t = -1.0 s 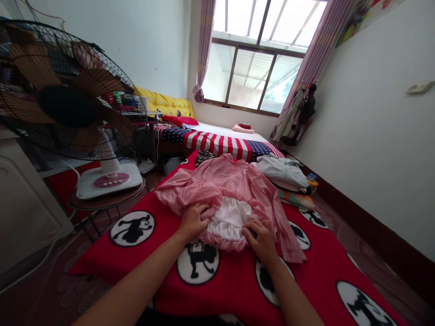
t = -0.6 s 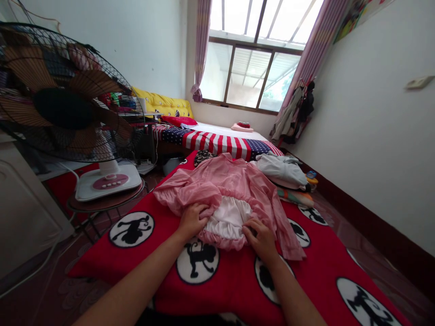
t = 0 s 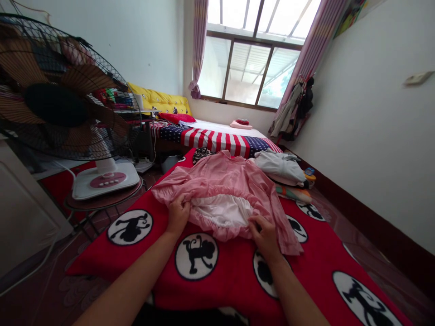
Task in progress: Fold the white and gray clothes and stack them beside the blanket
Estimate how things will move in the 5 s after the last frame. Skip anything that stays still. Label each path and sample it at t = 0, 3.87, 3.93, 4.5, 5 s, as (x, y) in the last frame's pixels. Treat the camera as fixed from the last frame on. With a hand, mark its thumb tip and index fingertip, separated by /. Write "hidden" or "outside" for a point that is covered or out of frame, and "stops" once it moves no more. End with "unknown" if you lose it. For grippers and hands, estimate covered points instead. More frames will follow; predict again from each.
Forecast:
pink long-sleeved dress: (224, 181) (228, 220) (229, 220) (224, 207) (225, 212)
left hand: (189, 200)/(193, 196) (224, 221)/(224, 202) (224, 220)/(225, 202) (212, 181)/(213, 173) (209, 185)/(210, 182)
right hand: (250, 221)/(247, 222) (323, 210)/(333, 203) (317, 208)/(326, 200) (255, 187)/(258, 182) (245, 190)/(247, 189)

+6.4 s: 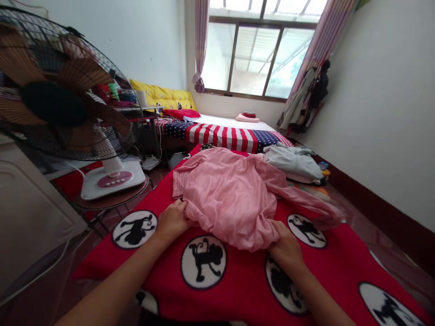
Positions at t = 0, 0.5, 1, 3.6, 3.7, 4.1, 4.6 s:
pink long-sleeved dress: (228, 186) (232, 186) (231, 185) (244, 205) (245, 208) (229, 209) (229, 211)
left hand: (197, 219)/(190, 209) (172, 205)/(177, 197) (168, 208)/(173, 202) (233, 212)/(234, 197) (233, 214)/(234, 199) (201, 187)/(202, 177) (164, 170)/(164, 171)
right hand: (268, 237)/(264, 224) (312, 237)/(309, 226) (340, 239)/(336, 233) unknown

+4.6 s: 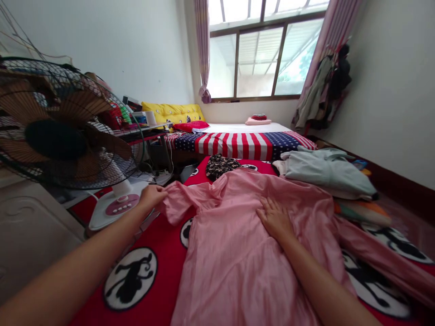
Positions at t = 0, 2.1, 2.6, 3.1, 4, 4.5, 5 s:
pink long-sleeved dress: (245, 243) (261, 270) (278, 255) (288, 250) (268, 230) (265, 227) (270, 254)
left hand: (167, 195)/(168, 195) outside/(218, 289) outside/(294, 325) (263, 255)/(256, 222) (275, 268)/(271, 232) (271, 258)/(275, 239) (230, 235)/(233, 226)
right hand: (259, 210)/(261, 200) (259, 133)/(255, 138) unknown

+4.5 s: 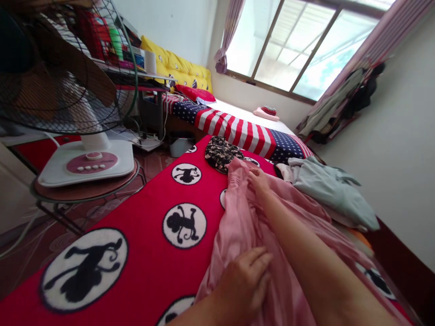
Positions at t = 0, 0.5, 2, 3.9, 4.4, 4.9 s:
pink long-sleeved dress: (262, 235) (274, 278) outside (278, 248) (276, 242) (276, 246)
left hand: (268, 277)/(277, 256) (231, 245)/(236, 233) outside (260, 266)/(260, 241) (253, 258)/(262, 255) (258, 257)/(256, 237)
right hand: (248, 170)/(246, 169) (297, 283)/(292, 273) outside (270, 183)/(271, 187) (259, 186)/(263, 188) (264, 190)/(263, 183)

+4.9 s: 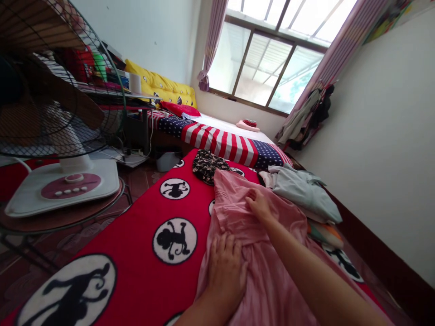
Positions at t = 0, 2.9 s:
pink long-sleeved dress: (262, 249) (213, 268)
left hand: (246, 262)/(243, 243) (100, 321)/(120, 295)
right hand: (248, 198)/(247, 191) outside

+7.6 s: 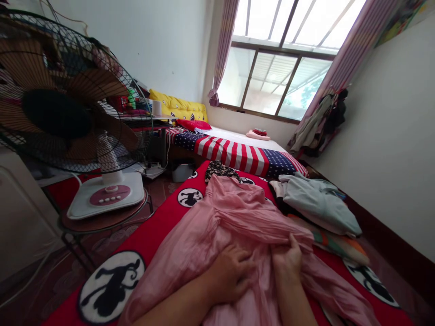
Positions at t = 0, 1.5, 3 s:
pink long-sleeved dress: (231, 240) (235, 249) (229, 242)
left hand: (252, 288)/(261, 269) (247, 225)/(251, 219) (210, 210)/(210, 193)
right hand: (288, 231)/(283, 229) (288, 245)/(287, 234) (250, 209)/(247, 205)

